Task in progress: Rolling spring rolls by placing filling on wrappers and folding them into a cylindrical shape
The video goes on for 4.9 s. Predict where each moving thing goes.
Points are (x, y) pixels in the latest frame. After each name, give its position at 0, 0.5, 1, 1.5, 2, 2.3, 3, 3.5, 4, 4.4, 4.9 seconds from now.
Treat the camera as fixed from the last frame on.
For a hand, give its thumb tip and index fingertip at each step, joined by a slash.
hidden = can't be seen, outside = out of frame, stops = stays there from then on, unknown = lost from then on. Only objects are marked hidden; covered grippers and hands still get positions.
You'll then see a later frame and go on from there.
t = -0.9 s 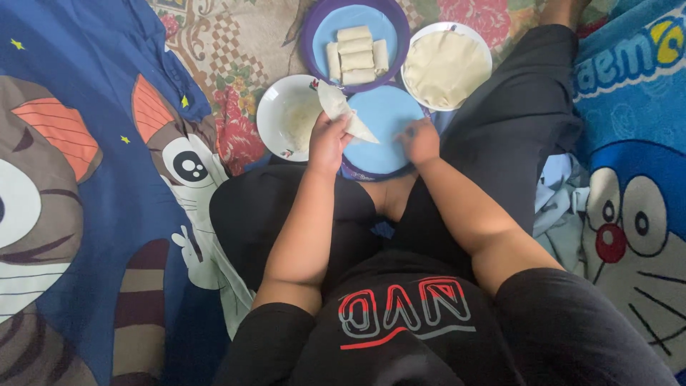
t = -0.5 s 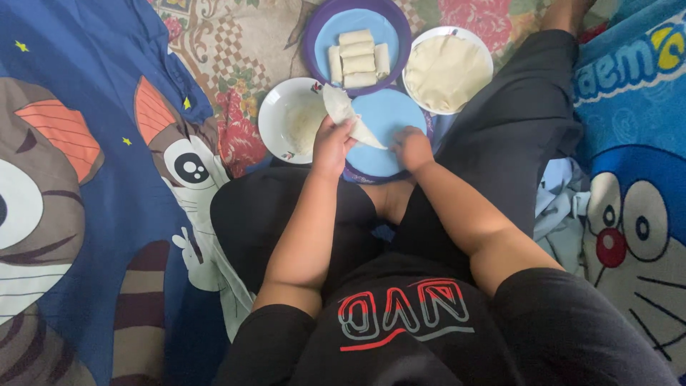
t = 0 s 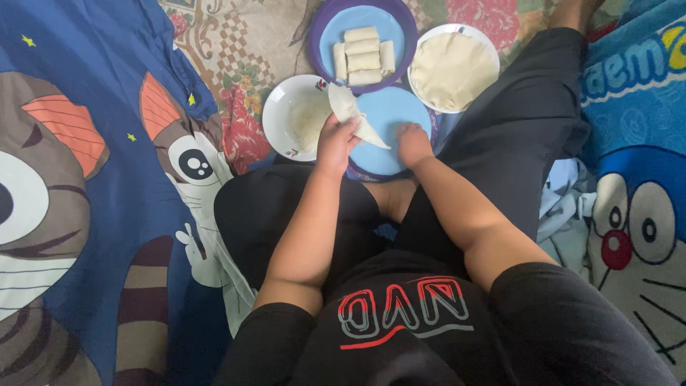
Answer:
thin round spring roll wrapper: (350, 114) (394, 91) (382, 121) (382, 120) (381, 114) (380, 113) (369, 114) stops
left hand: (355, 117)/(349, 103) (391, 103)/(385, 87) (368, 133)/(355, 125) (380, 143)/(366, 140) (372, 131)/(372, 132) (370, 134)/(369, 135) (365, 135)/(364, 137) (360, 140)/(355, 141) (351, 142)/(340, 136) (356, 143)/(343, 136) (348, 144)/(338, 135)
right hand: (400, 136)/(404, 135) (443, 107)/(445, 108) (389, 121)/(390, 121) (402, 125)/(399, 122) (392, 169)/(407, 153) (386, 152)/(408, 129) (380, 157)/(385, 139) (397, 150)/(394, 152) (397, 142)/(396, 139) (392, 115)/(391, 112) (416, 128)/(415, 119)

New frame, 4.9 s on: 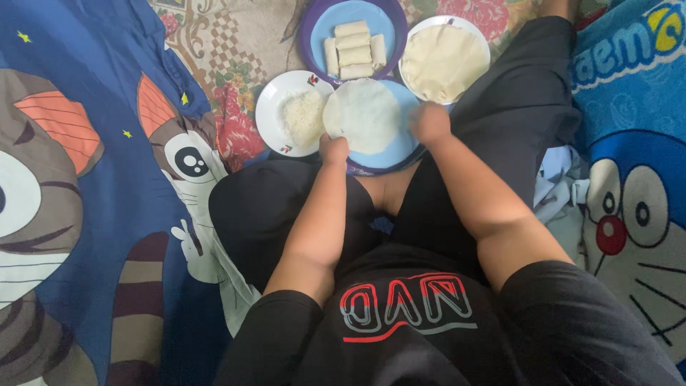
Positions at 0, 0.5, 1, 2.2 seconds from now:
thin round spring roll wrapper: (362, 116) (357, 118) (349, 122) (376, 124)
left hand: (344, 141)/(334, 133) (342, 138)/(324, 134) (322, 136)/(310, 131) (368, 161)/(353, 145)
right hand: (412, 123)/(411, 115) (404, 121)/(411, 115) (378, 114)/(382, 109) (392, 132)/(389, 122)

